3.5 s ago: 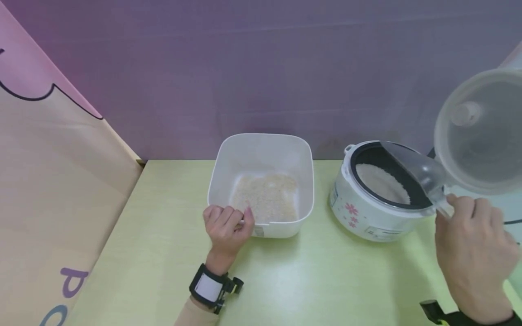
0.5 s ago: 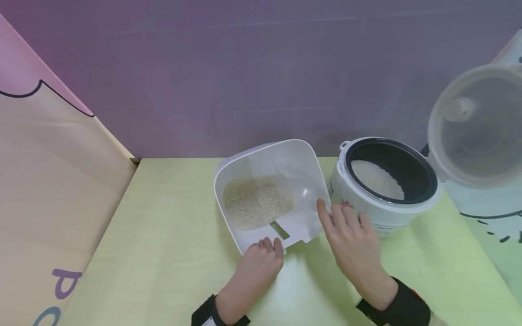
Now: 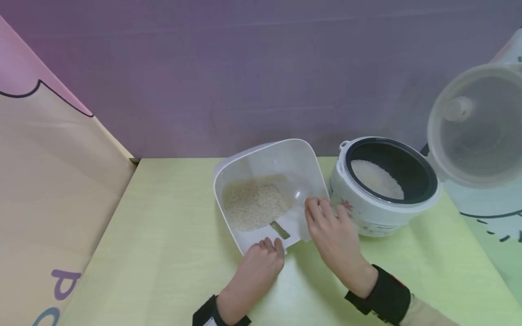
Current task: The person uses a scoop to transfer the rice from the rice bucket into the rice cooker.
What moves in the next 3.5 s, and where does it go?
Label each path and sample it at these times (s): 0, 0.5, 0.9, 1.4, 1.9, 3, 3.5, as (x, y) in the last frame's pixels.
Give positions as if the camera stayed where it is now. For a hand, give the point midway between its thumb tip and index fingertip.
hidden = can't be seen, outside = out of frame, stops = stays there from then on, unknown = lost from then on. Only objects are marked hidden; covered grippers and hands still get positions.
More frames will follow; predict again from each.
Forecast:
clear plastic rice scoop: (294, 197) (287, 200) (281, 210) (272, 216) (270, 217) (295, 209) hidden
right hand: (319, 207) (316, 211) (307, 213) (294, 221) (291, 224) (317, 217) unknown

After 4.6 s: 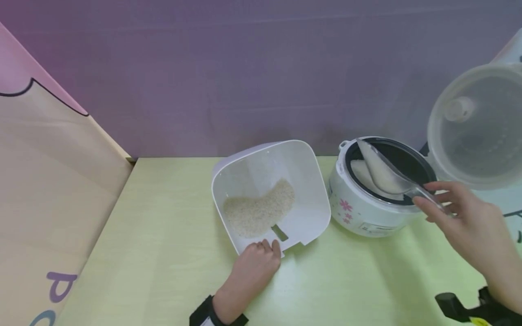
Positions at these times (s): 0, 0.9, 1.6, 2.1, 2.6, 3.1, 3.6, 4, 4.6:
clear plastic rice scoop: (395, 179) (401, 178) (408, 178) (405, 179) (398, 173) (341, 195) (310, 204) (299, 199) hidden
right hand: (422, 195) (425, 198) (428, 200) (424, 199) (414, 196) (365, 224) (335, 212) (324, 202) unknown

